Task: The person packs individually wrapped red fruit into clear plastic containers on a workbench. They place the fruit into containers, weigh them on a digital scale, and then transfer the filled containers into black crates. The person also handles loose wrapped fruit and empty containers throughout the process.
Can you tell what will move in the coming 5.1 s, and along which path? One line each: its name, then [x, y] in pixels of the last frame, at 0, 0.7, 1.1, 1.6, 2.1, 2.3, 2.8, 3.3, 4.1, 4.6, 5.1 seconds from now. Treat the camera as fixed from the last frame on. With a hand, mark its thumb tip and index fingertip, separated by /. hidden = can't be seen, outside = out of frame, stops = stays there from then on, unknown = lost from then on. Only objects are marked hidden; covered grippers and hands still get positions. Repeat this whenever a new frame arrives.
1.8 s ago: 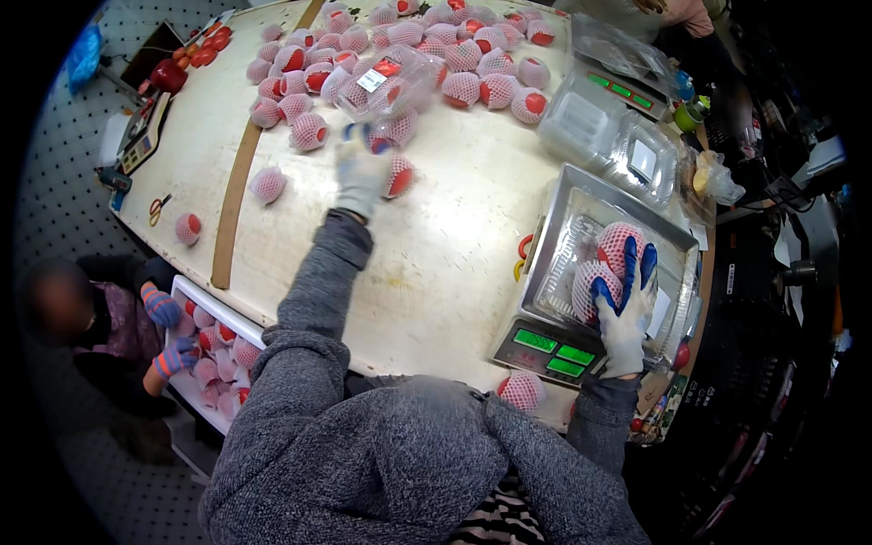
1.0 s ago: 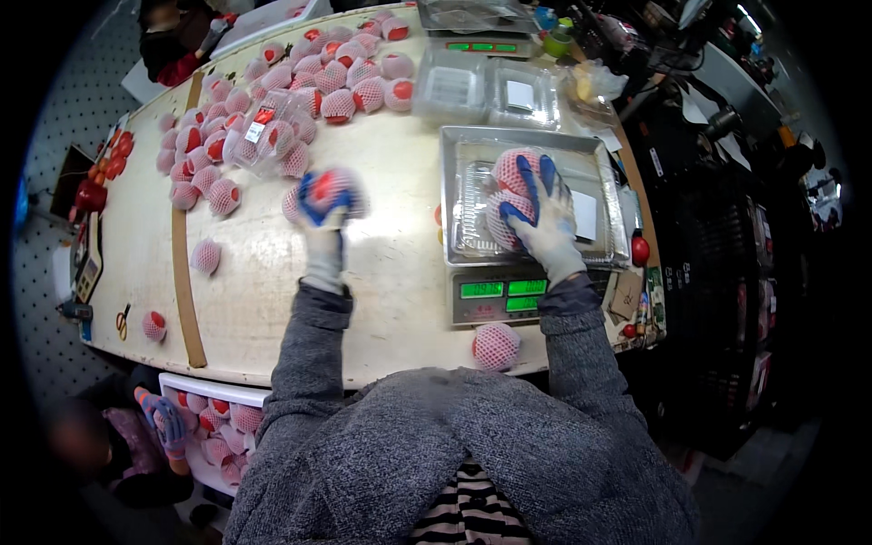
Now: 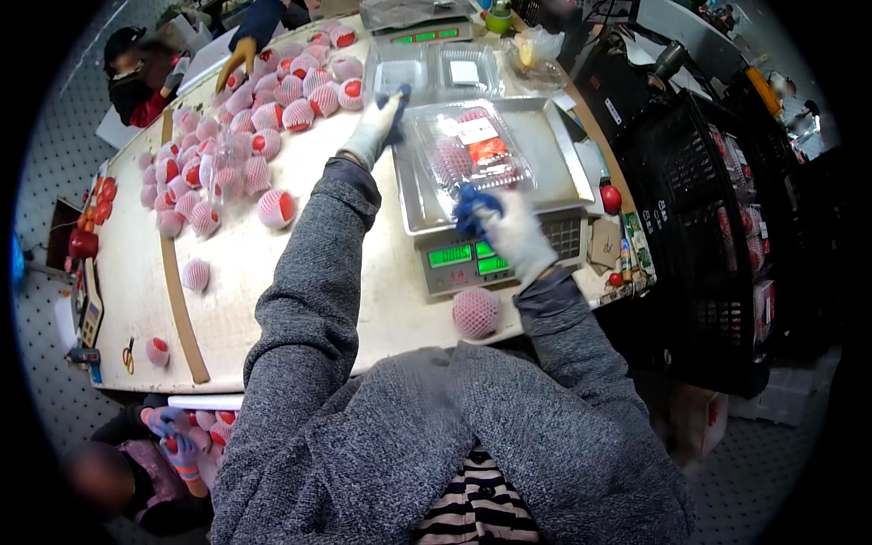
clear plastic clamshell container with label: [470, 153] [456, 155] [339, 99] [302, 69] stops
clear plastic clamshell container with label: [433, 74] [433, 74] [433, 74] [433, 74] [434, 76] [433, 73] [486, 156] stops
red fruit in pink foam net: [473, 134] [442, 131] [333, 88] hidden hidden hidden hidden hidden hidden hidden hidden
red fruit in pink foam net: [488, 170] [486, 167] [363, 86] hidden hidden hidden hidden hidden hidden hidden hidden
red fruit in pink foam net: [451, 161] [442, 166] [336, 116] hidden hidden hidden hidden hidden hidden hidden hidden
red fruit in pink foam net: [275, 207] [275, 207] [275, 207] [275, 207] [275, 207] [275, 207] [275, 207] [278, 209] [431, 153] [451, 178] [461, 170]
left hand: [397, 96]/[400, 105] [387, 138]/[395, 138] [292, 148]/[298, 141] [322, 88]/[328, 89] [385, 109]/[385, 104] [394, 97]/[384, 91] [442, 190]/[438, 179] [303, 213]/[262, 189] [369, 256]/[375, 195] [368, 287]/[336, 268] [364, 283]/[335, 265]
right hand: [466, 206]/[475, 197] [487, 209]/[469, 224] [435, 216]/[418, 196] [451, 241]/[431, 220] [440, 267]/[416, 242] [442, 266]/[420, 240] [438, 266]/[421, 239] [432, 291]/[417, 272] [446, 159]/[450, 116] [463, 162]/[471, 127] [533, 177]/[532, 156]

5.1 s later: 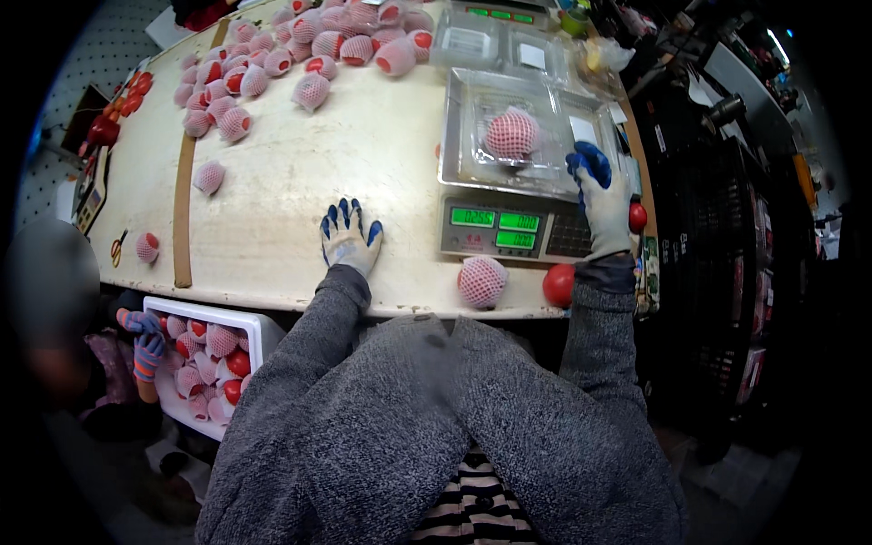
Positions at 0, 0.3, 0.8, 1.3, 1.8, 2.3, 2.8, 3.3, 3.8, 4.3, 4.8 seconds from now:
clear plastic clamshell container with label: [538, 134] [538, 134] [538, 134] [538, 134] [538, 134] [538, 134] [538, 134] [538, 134] [512, 126] [508, 129] [531, 134]
red fruit in pink foam net: [511, 135] [511, 135] [511, 135] [511, 135] [511, 135] [517, 143] [519, 148] [519, 148] [521, 147] [522, 147] [551, 150]
red fruit in pink foam net: [481, 281] [481, 281] [481, 281] [481, 281] [479, 280] [530, 80] [503, 106] [503, 106] [497, 108] [492, 108] [506, 124]
left hand: [377, 225]/[353, 200] [374, 226]/[353, 201] [381, 226]/[358, 204] [376, 225]/[351, 201] [375, 228]/[354, 204] [524, 201]/[525, 150] [450, 147]/[436, 110] [438, 76]/[438, 70] [460, 52]/[460, 85] [463, 85]/[467, 93] [374, 165]/[383, 163]
right hand: [576, 167]/[579, 147] [536, 131]/[561, 101] [507, 155]/[514, 102] [536, 162]/[554, 127] [468, 303]/[490, 251] [514, 102]/[542, 56] [600, 158]/[593, 140] [633, 197]/[606, 187] [544, 176]/[520, 175] [512, 180]/[490, 180] [618, 232]/[597, 228]

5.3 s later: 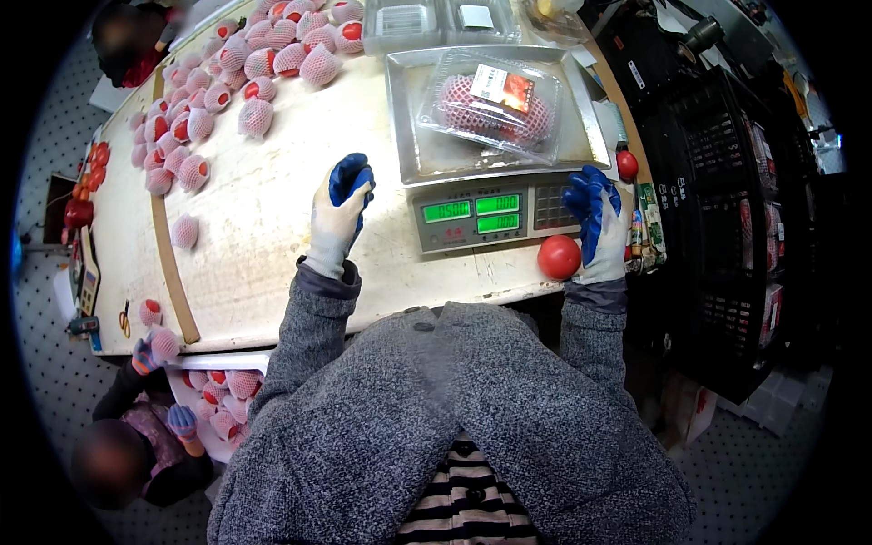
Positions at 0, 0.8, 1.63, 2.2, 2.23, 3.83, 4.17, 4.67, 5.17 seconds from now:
clear plastic clamshell container with label: [490, 105] [490, 106] [510, 89] [495, 98] stops
red fruit in pink foam net: [518, 117] [513, 115] [484, 121] [486, 109] [499, 102] [365, 258] stops
red fruit in pink foam net: hidden hidden hidden hidden hidden [167, 165] [186, 153] [284, 125] [273, 196]
left hand: [366, 182]/[360, 158] [439, 127]/[419, 96] [453, 116]/[457, 58] [467, 111]/[458, 59] [467, 108]/[458, 58] [153, 156]/[144, 166] [169, 132]/[180, 137] [257, 111]/[242, 105] [200, 132]/[174, 125]
right hand: [597, 185]/[590, 169] [528, 150]/[563, 128] [561, 92]/[569, 92] [482, 130]/[498, 69] [486, 117]/[507, 59] [336, 211]/[329, 181] [337, 213]/[331, 182] [334, 208]/[326, 178] [328, 204]/[320, 175]

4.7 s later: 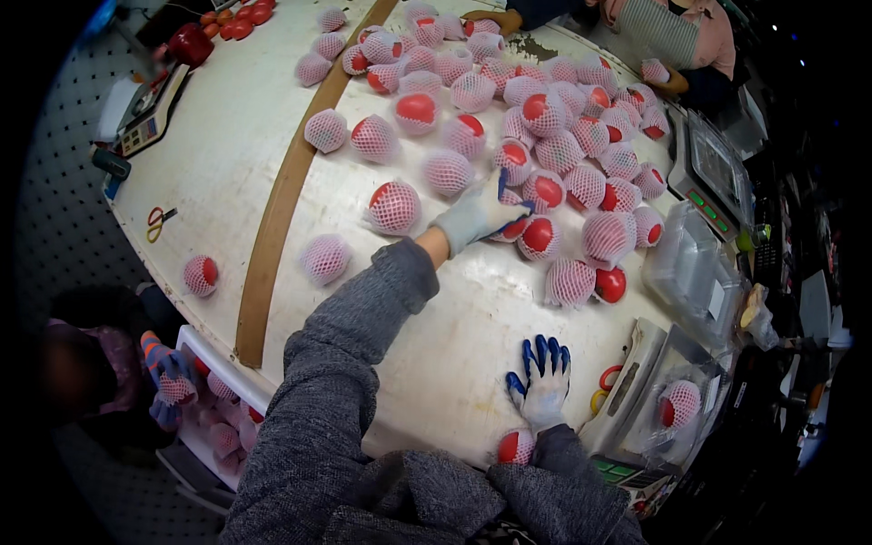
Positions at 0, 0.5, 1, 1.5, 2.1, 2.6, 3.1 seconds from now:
red fruit in pink foam net: [417, 112] [417, 112] [424, 96] [594, 425] [694, 432] stops
red fruit in pink foam net: [507, 218] [453, 295] stops
left hand: [521, 207]/[501, 170] [443, 157]/[420, 110] [446, 113]/[418, 87] [601, 388]/[608, 372] [574, 459]/[587, 442] [564, 468]/[573, 448] [568, 458]/[581, 431]
right hand: [514, 377]/[529, 345] [515, 375]/[530, 343] [509, 378]/[526, 346] [569, 436]/[634, 405] [678, 466]/[720, 435] [695, 470]/[718, 448] [677, 427]/[735, 403]

